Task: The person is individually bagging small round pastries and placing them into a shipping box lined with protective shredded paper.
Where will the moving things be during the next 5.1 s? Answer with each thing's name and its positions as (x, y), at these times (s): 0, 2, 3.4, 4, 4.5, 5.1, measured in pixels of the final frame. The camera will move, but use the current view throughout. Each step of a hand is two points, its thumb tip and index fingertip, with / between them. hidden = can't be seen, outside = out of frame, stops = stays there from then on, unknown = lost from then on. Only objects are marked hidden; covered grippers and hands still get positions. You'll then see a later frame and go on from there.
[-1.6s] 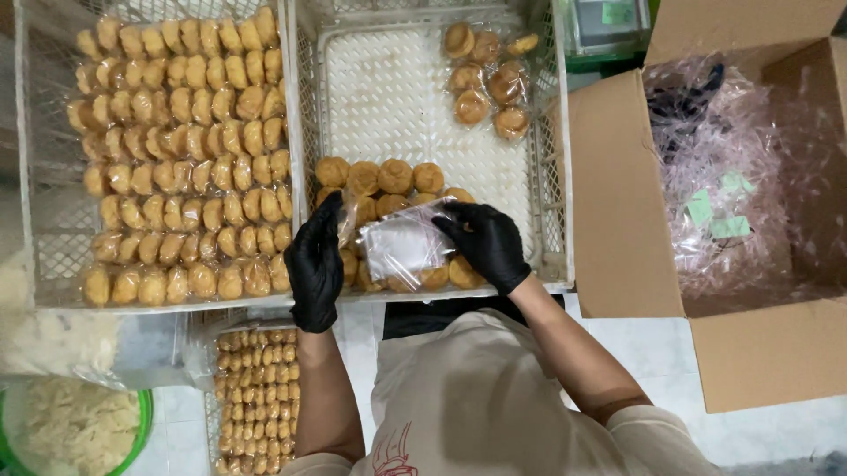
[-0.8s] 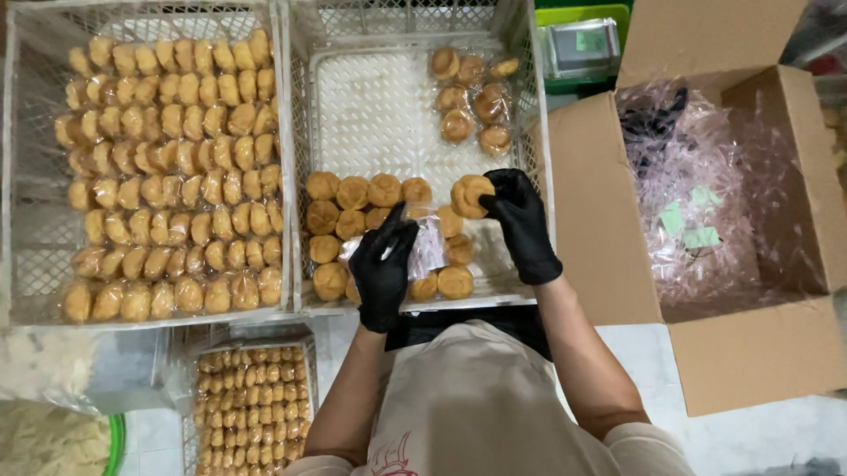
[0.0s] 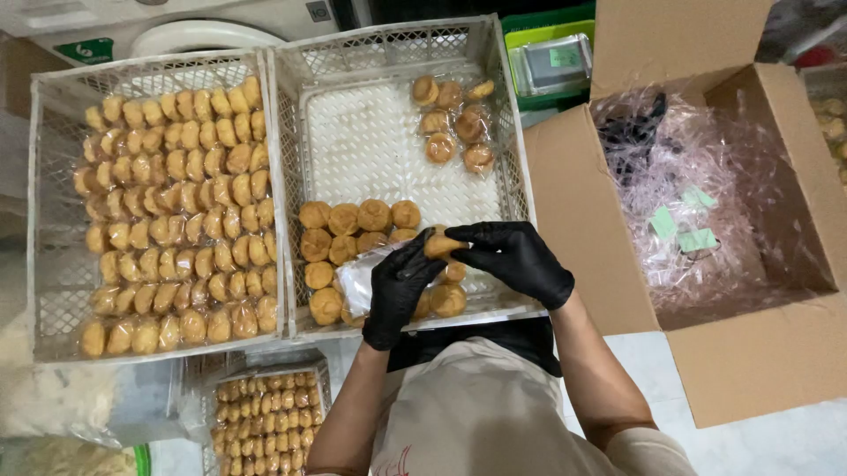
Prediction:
stack of clear plastic bags: (365, 278) (365, 278) (389, 275) (376, 278) stops
round golden pastry: (442, 243) (454, 260) (456, 75) stops
round golden pastry: (451, 271) (451, 271) (451, 271) (458, 252) (440, 236) (437, 261)
small clear plastic bag: (437, 249) (454, 260) (456, 75) stops
left hand: (444, 265)/(423, 231) (446, 246)/(447, 219) (365, 266)/(346, 254) (359, 256)/(359, 239) (408, 254)/(395, 251) (443, 282)/(417, 251)
right hand: (457, 255)/(451, 234) (663, 134)/(673, 118) (452, 246)/(450, 228) (449, 263)/(465, 242) (439, 237)/(461, 211) (440, 267)/(440, 242)

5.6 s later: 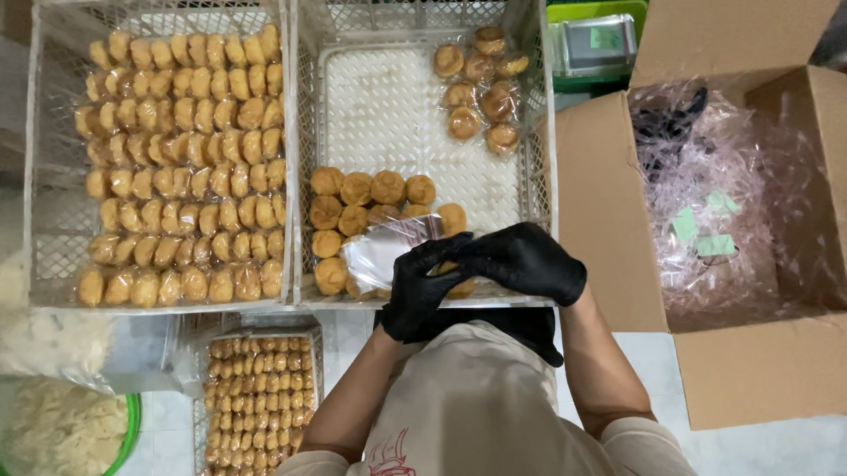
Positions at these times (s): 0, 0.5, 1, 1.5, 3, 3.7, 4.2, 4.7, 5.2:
round golden pastry: (450, 268) (473, 275) (488, 283) (490, 285) (460, 300) (466, 66) stops
round golden pastry: hidden hidden hidden hidden hidden hidden (463, 253) (448, 234) (448, 245)
small clear plastic bag: (450, 266) (469, 270) (485, 275) (489, 280) (460, 295) (466, 66) stops
left hand: (481, 269)/(463, 235) (484, 260)/(479, 227) (475, 239)/(491, 223) (502, 265)/(500, 230) (460, 288)/(452, 242) (362, 227)/(348, 211) (370, 233)/(363, 225) (416, 240)/(409, 220) (461, 284)/(453, 243)
right hand: (468, 260)/(467, 258) (480, 222)/(493, 217) (494, 234)/(510, 226) (499, 235)/(516, 233) (482, 258)/(473, 262) (437, 288)/(449, 265) (454, 253)/(452, 226) (454, 214)/(458, 213) (456, 247)/(455, 228)

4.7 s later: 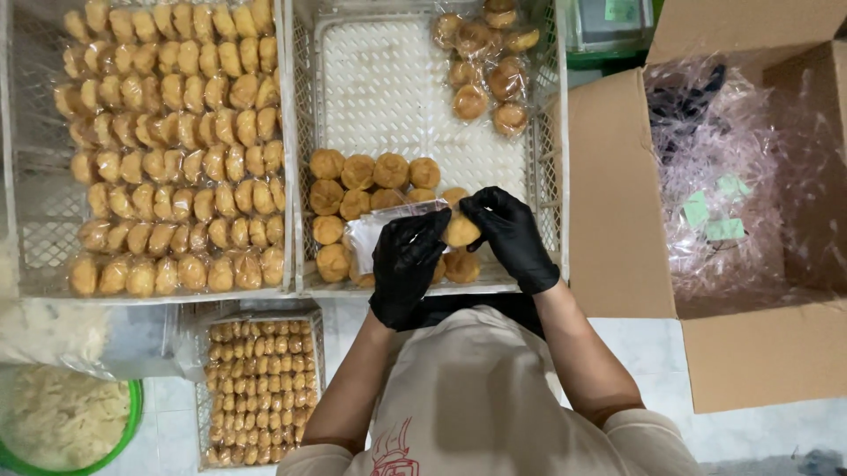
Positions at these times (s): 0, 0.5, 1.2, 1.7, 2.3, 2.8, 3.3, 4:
round golden pastry: (462, 229) (462, 241) (456, 260) (487, 276) (488, 258) (485, 280) (480, 51) (480, 51)
round golden pastry: (461, 266) (461, 266) (461, 266) (461, 266) (461, 266) (461, 266) (461, 266) (492, 223)
left hand: (426, 233)/(418, 212) (476, 282)/(468, 239) (494, 273)/(480, 240) (494, 259)/(490, 223) (479, 239)/(497, 209) (472, 265)/(477, 238) (391, 221)/(366, 198) (395, 227)/(387, 213)
right hand: (465, 206)/(468, 204) (469, 243)/(468, 222) (485, 257)/(481, 248) (529, 218)/(539, 212) (693, 197)/(686, 191) (508, 264)/(501, 263) (474, 206)/(474, 201) (486, 237)/(491, 196)

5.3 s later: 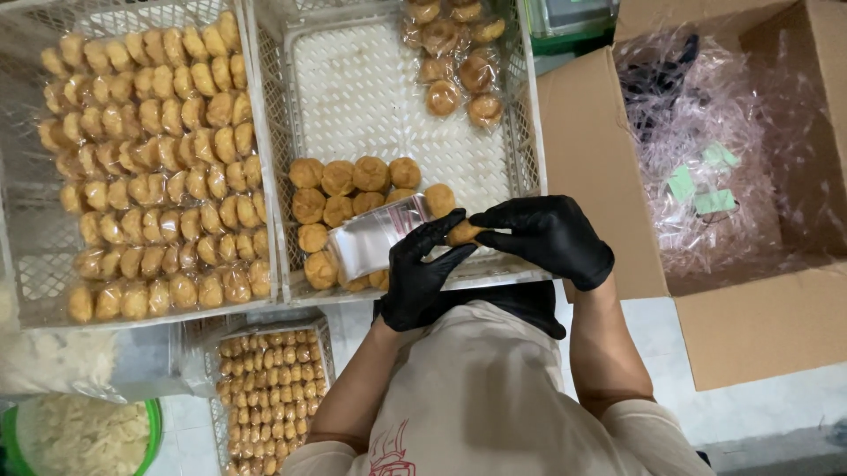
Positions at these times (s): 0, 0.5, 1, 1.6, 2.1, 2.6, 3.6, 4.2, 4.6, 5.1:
stack of clear plastic bags: (375, 237) (375, 237) (375, 237) (375, 237) (375, 237) (375, 237) (375, 237) (392, 238) (394, 237) (372, 238)
round golden pastry: (463, 233) (466, 250) (454, 243) (494, 267) (497, 244) (495, 246) (434, 243) (462, 18) stops
left hand: (492, 256)/(465, 220) (495, 265)/(478, 225) (486, 247)/(465, 219) (505, 248)/(504, 208) (489, 225)/(498, 195) (487, 238)/(505, 208) (400, 241)/(386, 205) (351, 228)/(347, 216) (346, 212)/(340, 196) (447, 230)/(433, 212)
right hand: (482, 235)/(480, 218) (478, 244)/(476, 232) (480, 251)/(476, 235) (518, 210)/(526, 201) (753, 204)/(761, 187) (515, 248)/(527, 229) (452, 216)/(438, 203) (434, 226)/(436, 183) (448, 215)/(451, 196) (433, 200)/(460, 163)

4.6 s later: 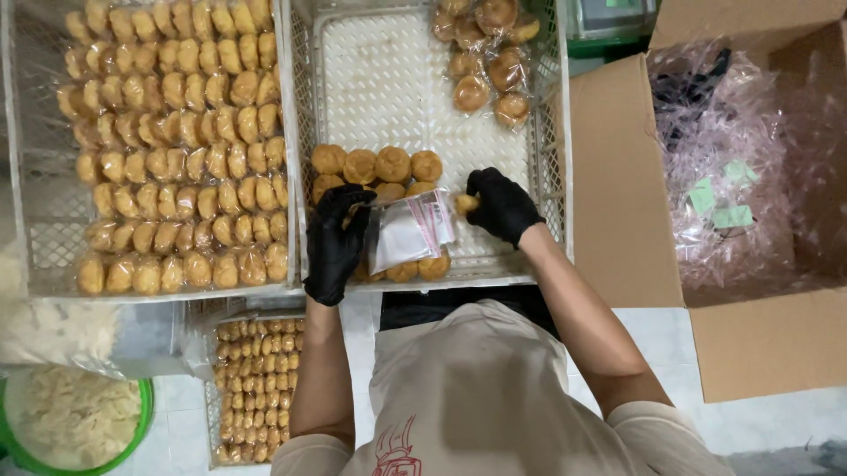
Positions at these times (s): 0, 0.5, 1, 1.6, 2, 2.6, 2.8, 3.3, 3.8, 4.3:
stack of clear plastic bags: (410, 230) (388, 230) stops
round golden pastry: (466, 204) (473, 195) (474, 217) (472, 248) (476, 251) (498, 252) (499, 243) (493, 238) (466, 244) (428, 252)
left hand: (367, 201)/(362, 184) (469, 225)/(456, 207) (477, 235)/(457, 206) (511, 287)/(492, 233) (489, 235)/(471, 208) (503, 236)/(499, 198) (490, 212)/(495, 185) (480, 217)/(484, 192) (466, 234)/(466, 216) (418, 227)/(423, 213)
right hand: (466, 212)/(470, 193) (458, 194)/(487, 159) (481, 220)/(485, 192) (499, 250)/(485, 254) (496, 238)/(490, 237) (699, 187)/(709, 164) (780, 183)/(804, 160) (512, 228)/(519, 208) (486, 225)/(476, 205) (605, 236)/(610, 217)

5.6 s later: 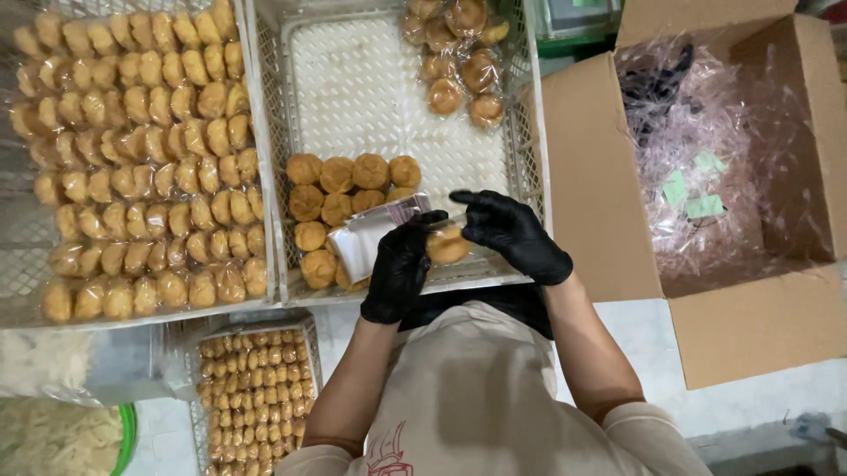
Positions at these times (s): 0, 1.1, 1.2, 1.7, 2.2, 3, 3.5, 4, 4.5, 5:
stack of clear plastic bags: (371, 238) (391, 233) (391, 233) (383, 240) (374, 231) (352, 233) (373, 229) (400, 224) stops
round golden pastry: (447, 245) (396, 55) stops
round golden pastry: hidden (401, 196) (401, 196) (401, 196) (405, 194) (413, 192) (434, 198) (442, 232) (449, 228) (461, 221)
small clear plastic bag: hidden hidden hidden hidden hidden hidden hidden (375, 245) (407, 247) (423, 248)
left hand: (438, 246)/(445, 218) (362, 224)/(354, 204) (367, 227)/(361, 205) (376, 241)/(365, 208) (374, 229)/(357, 191) (304, 220)/(293, 223) (328, 220)/(314, 205) (372, 229)/(364, 214) (411, 232)/(373, 187) (402, 224)/(399, 202)
right hand: (465, 236)/(459, 201) (428, 239)/(429, 207) (424, 242)/(425, 208) (390, 245)/(405, 215) (372, 229)/(385, 197) (403, 203)/(409, 169) (432, 217)/(435, 181) (443, 244)/(428, 208) (443, 237)/(439, 202) (457, 231)/(453, 197)

